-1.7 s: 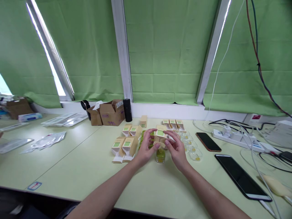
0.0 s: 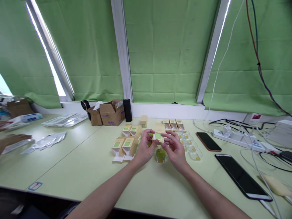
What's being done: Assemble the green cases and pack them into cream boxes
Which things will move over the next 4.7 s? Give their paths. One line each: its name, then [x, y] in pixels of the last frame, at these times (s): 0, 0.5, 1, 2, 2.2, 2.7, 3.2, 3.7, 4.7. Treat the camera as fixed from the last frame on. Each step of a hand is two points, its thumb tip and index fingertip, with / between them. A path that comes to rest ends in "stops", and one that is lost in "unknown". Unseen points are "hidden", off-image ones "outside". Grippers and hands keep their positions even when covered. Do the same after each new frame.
cream cardboard box with green label: [159, 133] [158, 131] [155, 128] [155, 150] [158, 156] [159, 157] [158, 157] [160, 155] [163, 160]
assembled clear case with green lid: [161, 155] [161, 155] [161, 155] [167, 154] [168, 155] [169, 150] [173, 140] [172, 138] [169, 141]
left hand: [158, 139]/[154, 133] [157, 140]/[155, 133] [156, 136]/[154, 131] [151, 153]/[150, 141] [153, 159]/[153, 145] [153, 154]/[155, 153] [155, 155]/[159, 154] [157, 146]/[161, 144] [157, 148]/[161, 137]
right hand: [162, 143]/[162, 136] [163, 142]/[161, 135] [160, 149]/[157, 138] [171, 159]/[168, 151] [171, 159]/[168, 151] [172, 154]/[169, 147] [175, 144]/[174, 136] [176, 143]/[177, 134] [173, 145]/[173, 137]

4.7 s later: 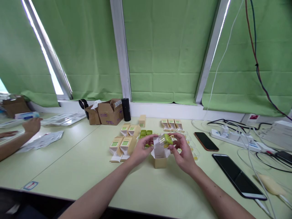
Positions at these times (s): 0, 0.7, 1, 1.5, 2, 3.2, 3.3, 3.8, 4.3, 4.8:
assembled clear case with green lid: [166, 141] [162, 148] [160, 151] [159, 155] stops
left hand: [155, 148]/[159, 137] [153, 152]/[157, 135] [152, 152]/[157, 135] [153, 152]/[157, 135] [153, 152]/[157, 135] [154, 149]/[157, 136] [155, 149]/[157, 136] [158, 150]/[157, 136] [161, 152]/[158, 137] [159, 153]/[157, 138]
right hand: [170, 145]/[171, 137] [167, 152]/[164, 143] [166, 156]/[162, 148] [164, 153]/[161, 155] [162, 154]/[160, 157] [169, 145]/[166, 143] [169, 146]/[166, 142] [167, 147]/[166, 141] [166, 147]/[165, 141] [164, 150]/[164, 141]

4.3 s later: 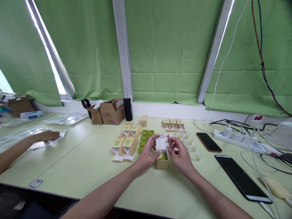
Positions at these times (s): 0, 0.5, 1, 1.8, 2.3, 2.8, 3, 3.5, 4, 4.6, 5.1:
left hand: [163, 152]/[160, 137] [161, 154]/[159, 138] [159, 153]/[160, 140] [159, 153]/[161, 151] [158, 153]/[161, 150] [159, 156]/[159, 155] [158, 157]/[159, 157] [159, 159]/[159, 159] [158, 160]/[159, 160] [157, 160]/[158, 161] [158, 161]/[157, 163]
right hand: [169, 148]/[168, 141] [166, 150]/[167, 141] [165, 151]/[166, 140] [167, 152]/[165, 145] [167, 151]/[167, 152] [168, 156]/[167, 158] [168, 157]/[167, 159] [168, 158]/[168, 162] [168, 159]/[169, 163] [168, 160]/[170, 165] [168, 161]/[171, 166]

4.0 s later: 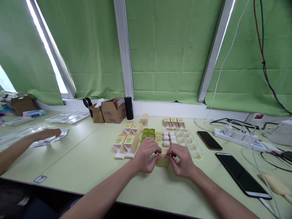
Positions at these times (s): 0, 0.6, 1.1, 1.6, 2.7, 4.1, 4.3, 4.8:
cream cardboard box with green label: [163, 158] [163, 158] [164, 158] [163, 157] [162, 154] [155, 121] [154, 123] hidden
left hand: [159, 157]/[160, 156] [159, 157]/[159, 158] [159, 157]/[158, 160] [156, 146]/[155, 152] [155, 143]/[153, 153] [153, 121]/[158, 116] [152, 123]/[156, 118] [153, 129]/[155, 123]
right hand: [169, 156]/[170, 160] [169, 157]/[171, 161] [169, 158]/[171, 162] [172, 156]/[168, 150] [173, 148]/[170, 144] [174, 148]/[169, 144] [173, 148]/[169, 144] [172, 149]/[167, 145]

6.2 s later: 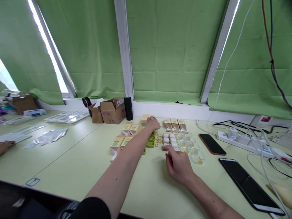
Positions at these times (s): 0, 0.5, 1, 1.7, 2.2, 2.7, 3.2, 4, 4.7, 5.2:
green square case lid: [144, 151] [144, 151] [141, 151] [157, 150] [163, 146] [161, 146] [161, 147] [163, 150] [153, 137] [153, 137]
left hand: [159, 124]/[156, 121] [150, 124]/[150, 121] [139, 151]/[140, 151] [154, 152]/[154, 155] [156, 150]/[162, 141] [158, 147]/[159, 141] [156, 144]/[159, 144] [157, 151]/[167, 148] [155, 142]/[153, 132] [155, 142]/[153, 131]
right hand: [169, 156]/[163, 152] [168, 158]/[163, 155] [164, 160]/[161, 160] [162, 157]/[160, 144] [167, 151]/[168, 140] [165, 153]/[165, 139] [164, 153]/[163, 141] [163, 153]/[162, 143] [163, 156]/[156, 152] [161, 153]/[157, 152]

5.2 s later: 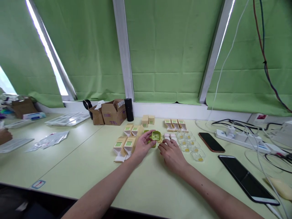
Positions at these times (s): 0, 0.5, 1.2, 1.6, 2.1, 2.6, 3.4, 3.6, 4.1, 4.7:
green square case lid: [156, 136] [157, 137] [161, 141] [162, 142] [162, 145] [162, 146] [162, 147] [161, 144] [165, 144] [164, 146]
left hand: [157, 141]/[154, 131] [158, 142]/[155, 132] [161, 147]/[160, 137] [162, 148]/[161, 138] [164, 151]/[163, 140] [165, 152]/[164, 141] [165, 153]/[164, 141] [163, 151]/[161, 138] [160, 144]/[160, 142] [160, 144]/[160, 147]
right hand: [163, 152]/[159, 151] [166, 145]/[163, 144] [169, 142]/[169, 141] [168, 144]/[167, 142] [168, 145]/[165, 144] [168, 146]/[165, 146] [167, 147]/[163, 145] [169, 149]/[163, 140] [169, 148]/[165, 137] [168, 149]/[164, 141]

